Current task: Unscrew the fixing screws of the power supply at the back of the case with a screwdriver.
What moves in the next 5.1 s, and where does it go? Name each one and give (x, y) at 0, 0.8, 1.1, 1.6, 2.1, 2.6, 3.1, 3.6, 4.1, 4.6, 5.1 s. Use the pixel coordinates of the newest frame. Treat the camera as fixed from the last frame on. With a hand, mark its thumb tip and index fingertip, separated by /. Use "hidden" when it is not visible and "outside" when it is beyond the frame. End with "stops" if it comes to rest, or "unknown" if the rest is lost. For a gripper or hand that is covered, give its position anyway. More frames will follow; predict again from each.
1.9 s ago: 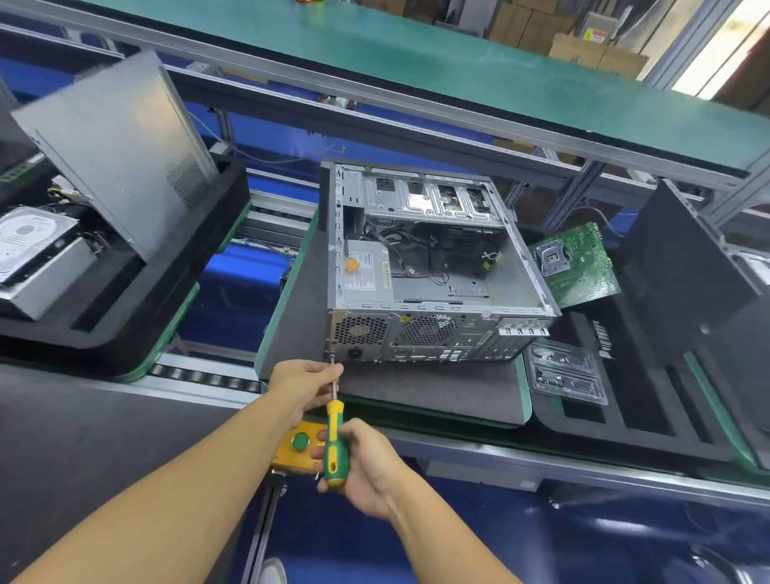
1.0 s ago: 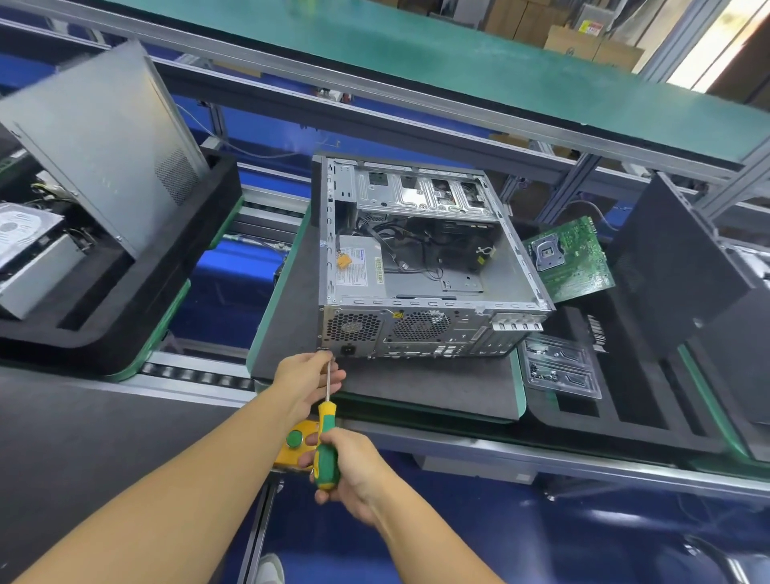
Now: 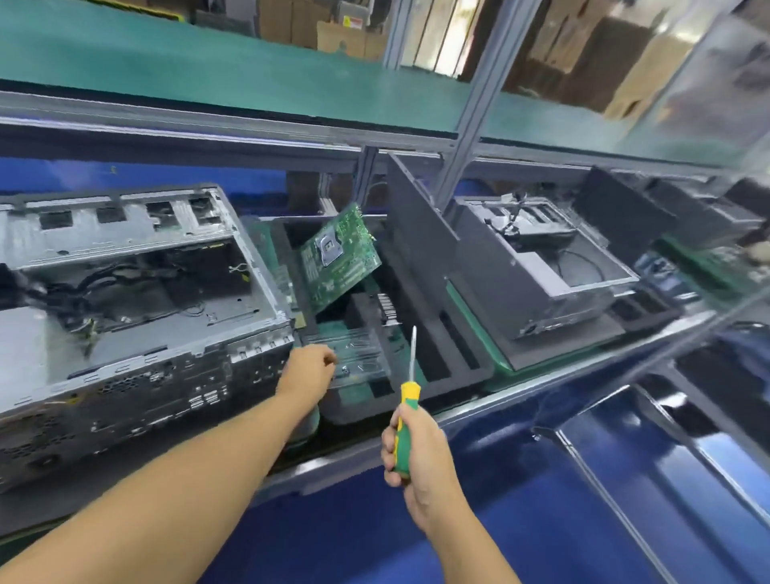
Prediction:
green and yellow screwdriver: (409, 403) (274, 444) (148, 523) (110, 527) (109, 528) (109, 535) (116, 522) (105, 530) (120, 524) (109, 533) (115, 528)
left hand: (327, 366)/(336, 366) (226, 441)/(243, 430) (16, 414)/(31, 366) (31, 436)/(41, 339) (32, 433)/(40, 338) (29, 433)/(38, 339) (34, 431)/(40, 338) (32, 431)/(39, 339) (31, 430)/(39, 338) (32, 431)/(40, 339) (0, 480)/outside
right hand: (395, 413)/(393, 428) (271, 434)/(247, 454) (140, 534)/(136, 555) (107, 535)/(93, 546) (109, 534)/(91, 543) (104, 536)/(78, 567) (111, 528)/(120, 547) (99, 540)/(101, 565) (99, 556)/(125, 547) (77, 561)/(111, 546) (84, 553)/(113, 540)

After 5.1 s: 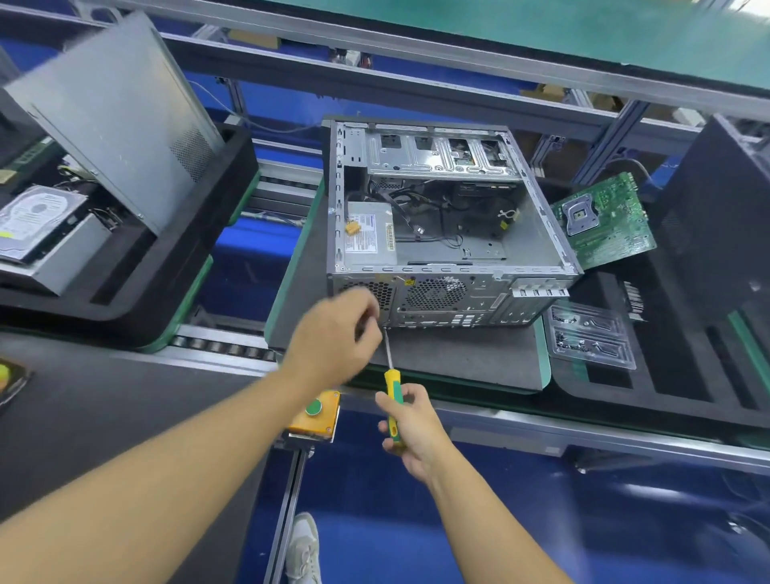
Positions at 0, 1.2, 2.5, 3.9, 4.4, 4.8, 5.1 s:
green and yellow screwdriver: (393, 388) (392, 398) (438, 396) (593, 347) (393, 350) (358, 360) (355, 358)
left hand: (372, 319)/(373, 314) (404, 375)/(404, 387) (409, 324)/(411, 343) (536, 334)/(556, 327) (337, 306)/(349, 257) (345, 292)/(348, 271) (345, 292)/(347, 271)
right hand: (377, 394)/(388, 395) (389, 407)/(382, 419) (440, 427)/(442, 416) (595, 344)/(573, 355) (389, 346)/(381, 359) (356, 344)/(346, 326) (358, 350)/(347, 326)

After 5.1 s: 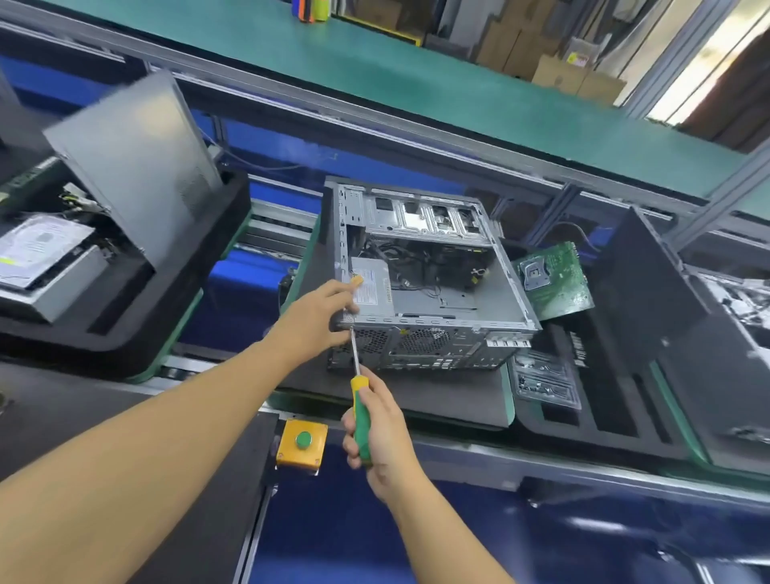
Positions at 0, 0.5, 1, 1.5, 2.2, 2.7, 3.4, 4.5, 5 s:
left hand: (348, 336)/(352, 318) (346, 336)/(352, 318) (336, 338)/(362, 295) (326, 344)/(364, 279) (322, 337)/(362, 279) (323, 345)/(361, 281) (367, 380)/(360, 383) (360, 381)/(369, 375) (358, 384)/(368, 382)
right hand: (362, 388)/(354, 367) (356, 392)/(335, 402) (358, 395)/(335, 414) (356, 398)/(338, 416) (339, 415)/(335, 415) (353, 412)/(333, 409) (357, 416)/(329, 420) (355, 405)/(329, 418) (359, 405)/(331, 418)

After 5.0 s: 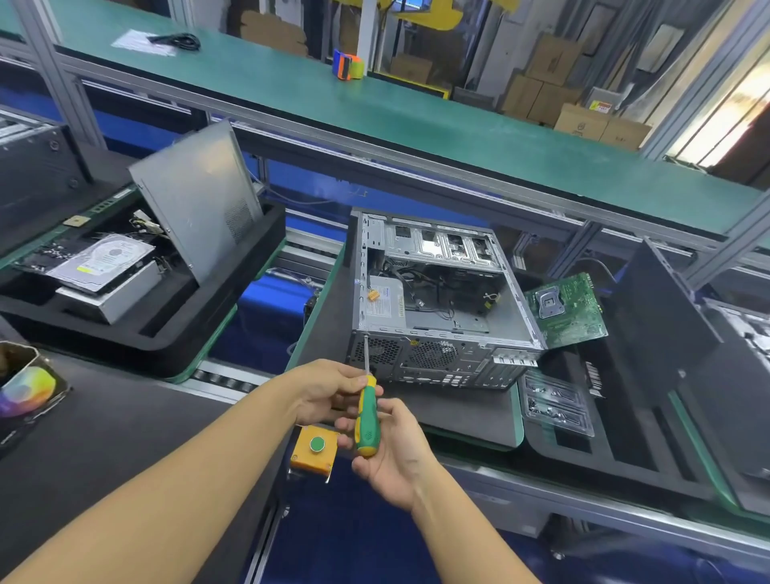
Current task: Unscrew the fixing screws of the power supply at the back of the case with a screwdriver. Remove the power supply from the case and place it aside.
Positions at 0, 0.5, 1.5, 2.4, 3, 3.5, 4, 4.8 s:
green and yellow screwdriver: (367, 402) (366, 402) (462, 385) (673, 377) (588, 309) (466, 305) (440, 331) (439, 332)
left hand: (369, 383)/(378, 384) (371, 383)/(377, 377) (388, 360)/(394, 370) (585, 413)/(577, 401) (542, 298)/(550, 300) (411, 303)/(411, 287) (400, 325)/(413, 284) (379, 350)/(400, 295)
right hand: (368, 400)/(343, 411) (364, 395)/(346, 406) (441, 396)/(447, 399) (656, 392)/(654, 390) (565, 321)/(560, 319) (476, 321)/(473, 320) (443, 334)/(447, 331) (387, 286)/(386, 277)

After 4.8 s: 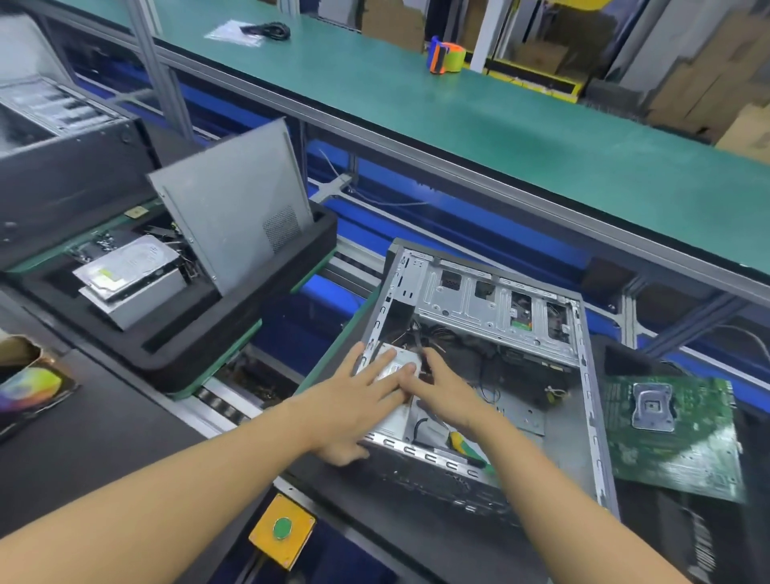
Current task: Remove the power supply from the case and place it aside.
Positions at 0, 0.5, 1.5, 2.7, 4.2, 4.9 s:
gray metal power supply: (395, 388) (394, 389) (393, 391) (388, 383) (395, 387) (416, 390)
left hand: (367, 449)/(413, 383) (368, 447)/(406, 382) (402, 423)/(411, 353) (375, 332)/(386, 328) (365, 328)/(380, 331) (390, 338)/(389, 315)
right hand: (395, 369)/(405, 348) (397, 368)/(404, 350) (415, 351)/(445, 329) (377, 425)/(382, 331) (400, 427)/(390, 340) (435, 434)/(408, 334)

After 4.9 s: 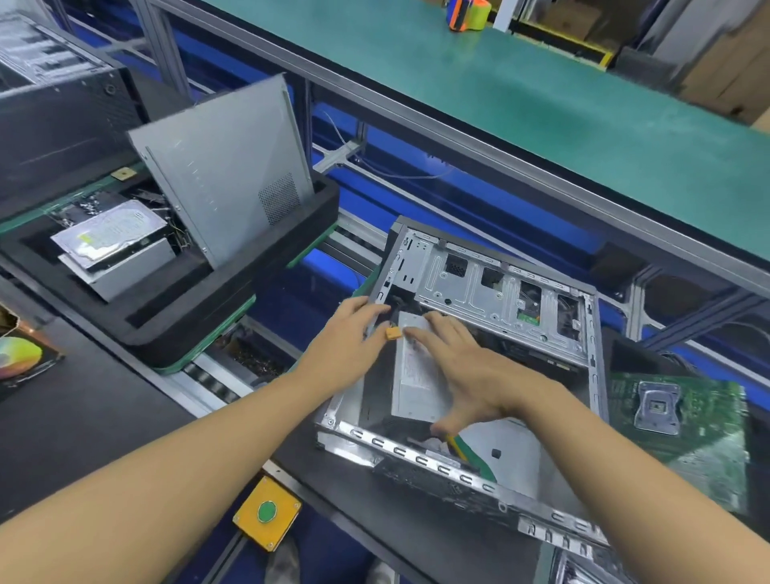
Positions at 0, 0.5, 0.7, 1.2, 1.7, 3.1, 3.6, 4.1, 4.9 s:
gray metal power supply: (411, 383) (427, 383) (428, 374) (429, 379) (561, 358) (649, 452) (634, 425) (617, 394) (550, 395)
left hand: (386, 328)/(387, 302) (401, 349)/(396, 353) (396, 362)/(392, 366) (376, 336)/(381, 325) (396, 321)/(416, 278) (422, 321)/(417, 331) (438, 368)/(440, 340) (458, 333)/(440, 348) (439, 339)/(434, 343)
right hand: (429, 433)/(406, 324) (430, 428)/(428, 335) (379, 366)/(424, 333) (430, 351)/(462, 318) (627, 332)/(602, 290) (717, 434)/(668, 394) unknown

